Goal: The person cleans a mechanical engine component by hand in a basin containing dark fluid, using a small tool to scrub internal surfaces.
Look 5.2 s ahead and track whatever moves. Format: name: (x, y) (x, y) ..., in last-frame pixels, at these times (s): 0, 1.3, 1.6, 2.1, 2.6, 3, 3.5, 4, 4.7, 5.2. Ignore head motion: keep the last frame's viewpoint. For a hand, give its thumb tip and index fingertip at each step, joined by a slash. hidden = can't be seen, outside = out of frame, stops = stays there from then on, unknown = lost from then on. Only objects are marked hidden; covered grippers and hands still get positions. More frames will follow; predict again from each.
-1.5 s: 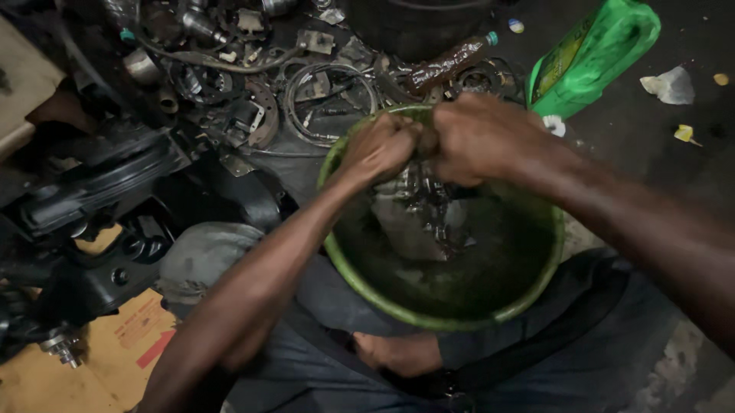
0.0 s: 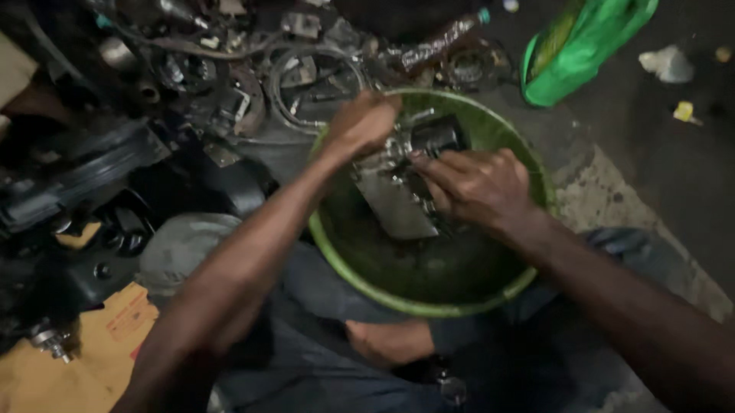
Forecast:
flat metal scraper blade: hidden hidden hidden hidden hidden hidden (566, 178) (567, 187) (561, 179) (546, 193)
left hand: (394, 97)/(393, 116) (387, 103)/(387, 111) (392, 105)/(393, 108) (388, 108)/(391, 108) (384, 107)/(391, 107) (385, 104)/(391, 112) (388, 98)/(379, 122) (394, 95)/(385, 117) (393, 99)/(383, 116) (400, 103)/(394, 122)
right hand: (439, 194)/(421, 167) (441, 204)/(420, 177) (437, 198)/(416, 170) (442, 193)/(422, 169) (444, 196)/(423, 176) (440, 191)/(418, 180) (443, 192)/(432, 184) (453, 182)/(439, 181) (438, 187)/(433, 178) (451, 191)/(430, 188)

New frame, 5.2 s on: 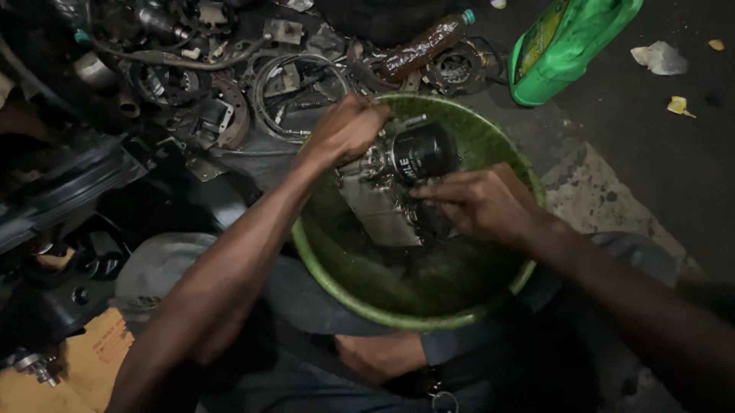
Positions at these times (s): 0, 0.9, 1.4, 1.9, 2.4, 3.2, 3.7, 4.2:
metal engine casing with black oil filter: (394, 181) (383, 186) (355, 199) (374, 184) (375, 181) (385, 176) (390, 174) (386, 181)
flat metal scraper blade: (530, 205) (523, 210) (465, 236) stops
left hand: (386, 107)/(381, 126) (359, 114)/(371, 122) (335, 133)/(348, 136) (365, 114)/(373, 121) (371, 97)/(346, 105) (378, 80)/(370, 106) (384, 77)/(378, 100) (378, 76)/(376, 109)
right hand: (439, 198)/(418, 195) (468, 179)/(469, 164) (431, 168)/(431, 135) (457, 183)/(472, 175) (415, 186)/(400, 169) (430, 181)/(422, 162) (405, 152)/(412, 131) (409, 158)/(402, 139)

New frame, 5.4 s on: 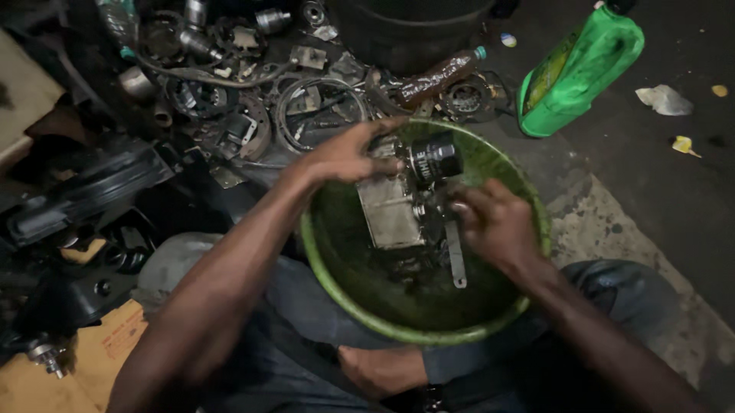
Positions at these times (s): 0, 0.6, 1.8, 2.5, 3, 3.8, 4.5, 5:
metal engine casing with black oil filter: (402, 195) (410, 192) (419, 197) (419, 199) (415, 198) (415, 196) (419, 200) (419, 193)
flat metal scraper blade: (455, 252) (452, 249) (444, 161) (431, 172) (440, 175) (442, 165) (449, 161) (446, 159)
left hand: (408, 163)/(410, 106) (409, 167)/(412, 123) (405, 186)/(418, 132) (409, 201)/(422, 132) (416, 197)/(422, 136) (425, 177)/(419, 137) (424, 189)/(425, 134) (417, 178)/(427, 131)
right hand: (465, 205)/(460, 187) (454, 244)/(471, 227) (464, 176)/(464, 167) (461, 183)/(459, 172) (451, 192)/(461, 186) (453, 175)/(463, 167) (468, 165)/(473, 155) (457, 175)/(471, 169)

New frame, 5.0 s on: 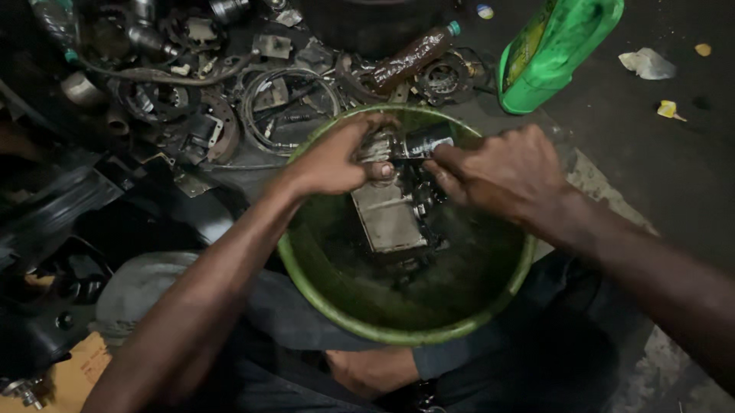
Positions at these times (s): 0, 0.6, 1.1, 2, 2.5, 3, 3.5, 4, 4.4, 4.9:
left hand: (391, 177)/(399, 124) (381, 178)/(398, 122) (380, 174)/(394, 121) (375, 170)/(390, 120) (377, 170)/(391, 124) (383, 173)/(396, 123) stops
right hand: (432, 172)/(448, 163) (437, 169)/(452, 162) (436, 164)/(459, 155) (425, 167)/(442, 153) (433, 169)/(461, 169) (432, 182)/(448, 169) (420, 188)/(407, 169) (404, 185)/(407, 156) (409, 177)/(412, 170) (413, 173)/(416, 172)

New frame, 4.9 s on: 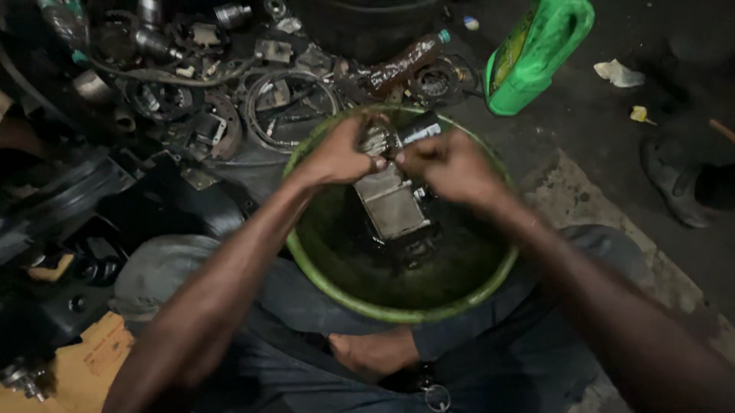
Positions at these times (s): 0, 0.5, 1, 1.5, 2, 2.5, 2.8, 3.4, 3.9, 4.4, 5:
metal engine casing with black oil filter: (395, 184) (396, 187) (395, 192) (396, 183) (393, 182) (372, 162) (365, 165) (389, 211) (394, 207) (397, 210) (395, 204)
flat metal scraper blade: hidden hidden hidden hidden hidden hidden hidden hidden hidden (442, 153) (428, 91)
left hand: (381, 164)/(383, 122) (395, 165)/(386, 124) (390, 172)/(382, 127) (384, 179)/(377, 121) (380, 178)/(377, 123) (388, 154)/(336, 134) (365, 144)/(347, 141) (341, 162)/(350, 164) (368, 156)/(350, 159) (389, 177)/(397, 143) (390, 195)/(376, 140)
right hand: (405, 161)/(407, 162) (407, 146)/(404, 159) (410, 150)/(407, 161) (419, 168)/(418, 181) (409, 171)/(412, 180) (431, 195)/(429, 188) (443, 188)/(449, 174) (412, 185)/(414, 180) (432, 186)/(423, 175) (452, 147)/(427, 131) (422, 107)/(419, 121)

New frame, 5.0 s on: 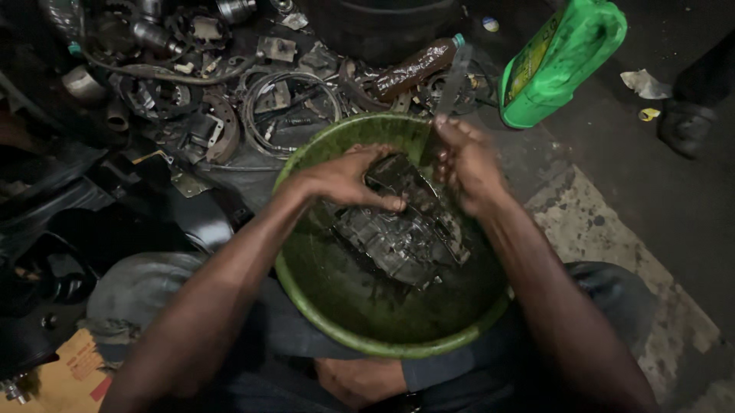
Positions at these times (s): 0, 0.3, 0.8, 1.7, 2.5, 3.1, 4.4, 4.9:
flat metal scraper blade: (448, 101) (430, 95) (404, 104) (417, 99) (404, 113) (399, 128) (411, 129) (410, 111)
right hand: (440, 120)/(435, 134) (414, 131)/(414, 133) (395, 155)/(400, 150) (401, 167)/(401, 156) (397, 171)/(390, 163) (394, 172)/(377, 159) (407, 168)/(409, 164) (408, 167)/(411, 162)

